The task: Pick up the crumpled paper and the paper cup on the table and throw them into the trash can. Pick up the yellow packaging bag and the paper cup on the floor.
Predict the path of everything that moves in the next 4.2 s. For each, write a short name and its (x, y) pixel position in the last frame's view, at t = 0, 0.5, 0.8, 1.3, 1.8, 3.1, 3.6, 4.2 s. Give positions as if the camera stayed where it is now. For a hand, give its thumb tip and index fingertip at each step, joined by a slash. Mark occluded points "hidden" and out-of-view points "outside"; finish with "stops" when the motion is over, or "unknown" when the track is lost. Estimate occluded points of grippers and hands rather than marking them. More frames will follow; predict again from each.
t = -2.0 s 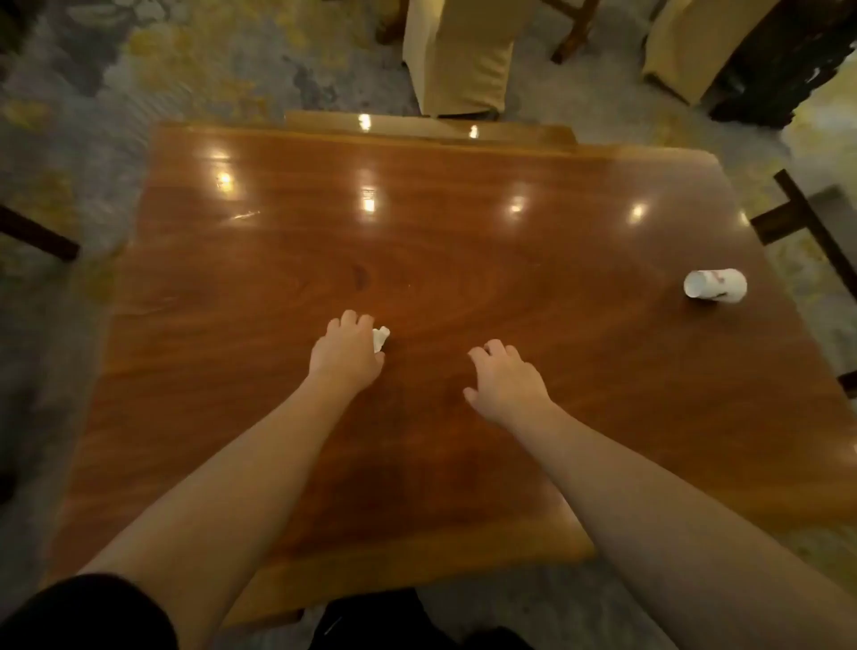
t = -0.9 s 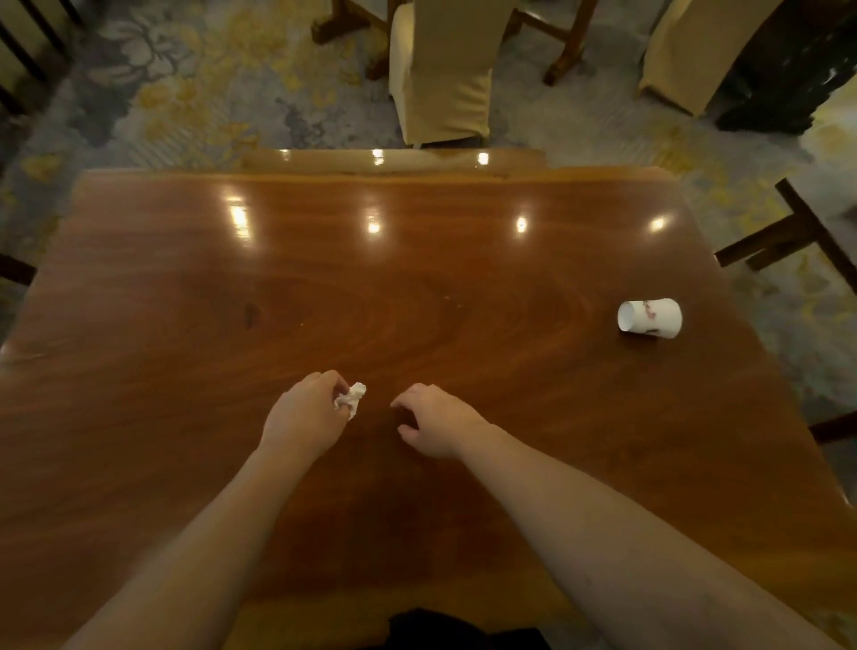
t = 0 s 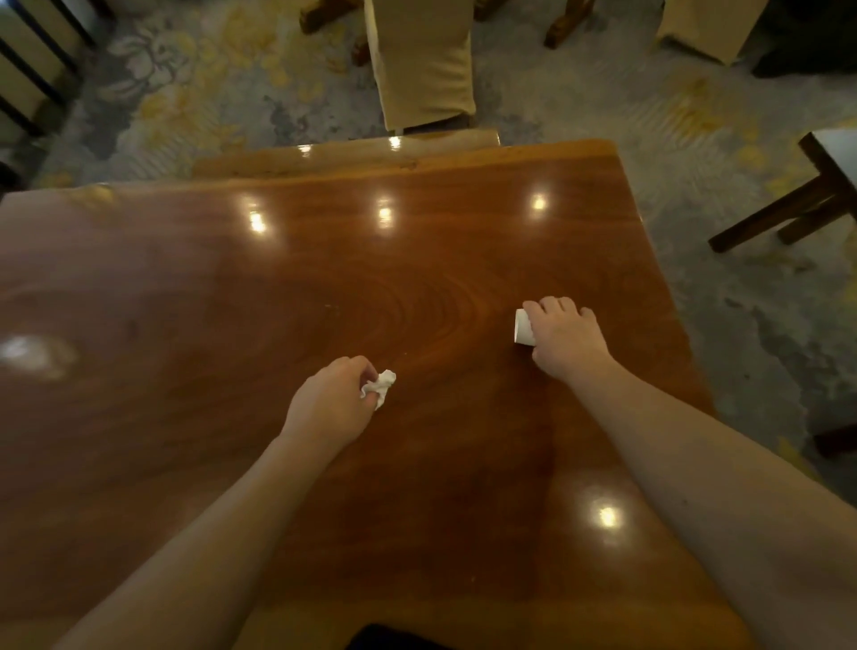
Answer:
crumpled white paper: (379, 387) (331, 451) (254, 601) outside outside (574, 622) hidden hidden
white paper cup with red print: (528, 327) (471, 405) (432, 565) outside outside (596, 621) hidden hidden
left hand: (375, 388)/(375, 376) (322, 458)/(324, 443) (246, 622)/(243, 596) outside outside (573, 606)/(565, 610) outside outside
right hand: (538, 350)/(528, 304) (480, 434)/(469, 372) (442, 599)/(428, 523) outside outside (625, 624)/(634, 619) outside outside

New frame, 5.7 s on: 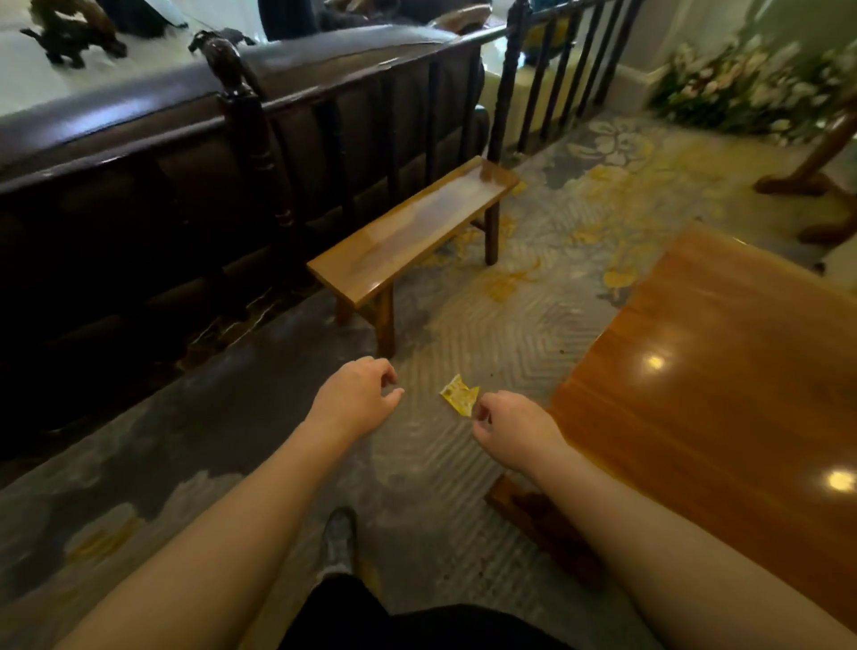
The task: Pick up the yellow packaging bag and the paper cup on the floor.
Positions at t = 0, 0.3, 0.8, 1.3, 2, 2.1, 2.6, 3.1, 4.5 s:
yellow packaging bag: (459, 395) (459, 395) (459, 395) (459, 395) (471, 395) (471, 388) (489, 326) (532, 170) (694, 166)
left hand: (404, 389)/(396, 382) (403, 319)/(399, 315) (454, 306)/(449, 308) (469, 348)/(471, 341) (465, 384)/(467, 384) (464, 378)/(463, 379) (480, 317)/(478, 318) (524, 169)/(521, 171) (687, 160)/(684, 162)
right hand: (474, 424)/(481, 424) (465, 360)/(473, 365) (495, 330)/(500, 338) (499, 366)/(502, 373) (477, 419)/(491, 410) (479, 423)/(490, 412) (497, 349)/(501, 354) (557, 201)/(564, 206) (699, 196)/(701, 208)

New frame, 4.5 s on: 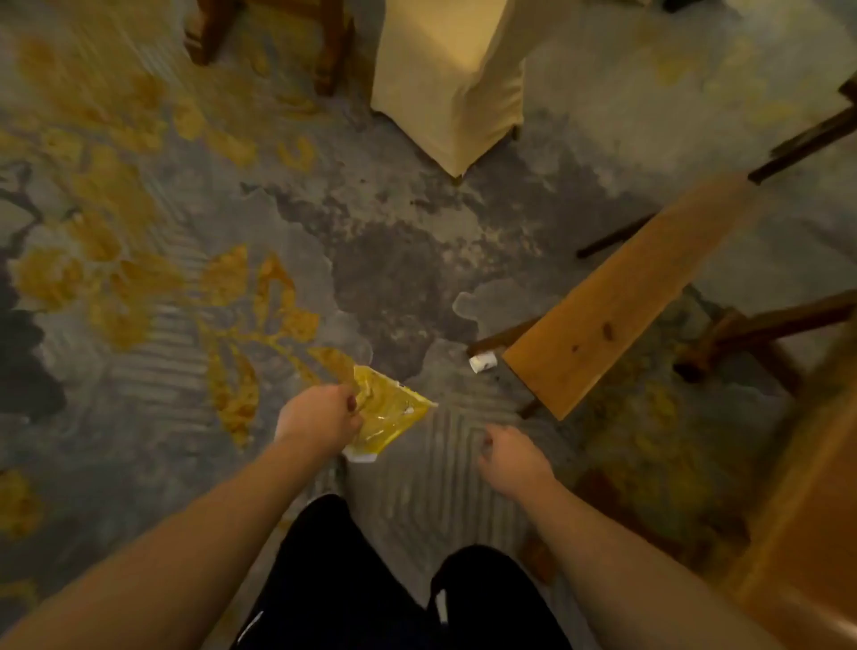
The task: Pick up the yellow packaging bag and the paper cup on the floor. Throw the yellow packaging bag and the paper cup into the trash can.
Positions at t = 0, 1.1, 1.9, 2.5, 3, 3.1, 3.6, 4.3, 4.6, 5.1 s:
yellow packaging bag: (384, 410) (399, 396) (400, 333) (703, 478) outside outside outside outside outside outside
white paper cup with red print: (483, 362) (483, 362) (471, 369) outside outside hidden hidden hidden outside outside
left hand: (360, 415)/(351, 412) (389, 398)/(384, 397) (382, 333)/(376, 330) (671, 466)/(670, 448) outside outside outside outside outside outside
right hand: (479, 452)/(487, 441) (469, 365)/(500, 355) (459, 381)/(497, 354) outside unknown

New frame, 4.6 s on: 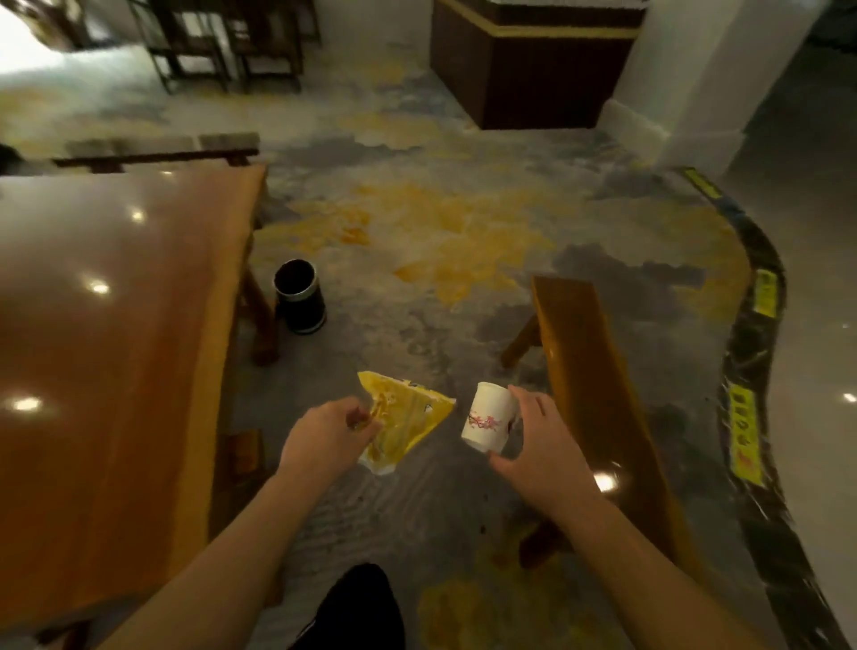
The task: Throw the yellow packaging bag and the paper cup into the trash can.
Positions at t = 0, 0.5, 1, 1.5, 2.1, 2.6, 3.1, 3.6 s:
yellow packaging bag: (400, 417) (397, 290) (400, 222) (381, 188) (314, 196) (304, 221) (293, 257) (293, 268)
white paper cup with red print: (490, 417) (459, 259) (439, 196) (403, 160) (334, 167) (313, 207) (299, 245) (299, 266)
left hand: (381, 422)/(365, 426) (386, 298)/(380, 301) (393, 226)/(387, 231) (380, 193)/(377, 198) (314, 201)/(313, 207) (310, 226)/(314, 226) (297, 260)/(305, 261) (288, 267)/(295, 278)
right hand: (486, 451)/(509, 383) (465, 284)/(466, 239) (446, 213)/(440, 183) (414, 172)/(395, 151) (347, 172)/(327, 161) (323, 205)/(305, 205) (306, 244)/(295, 242) (306, 257)/(293, 254)

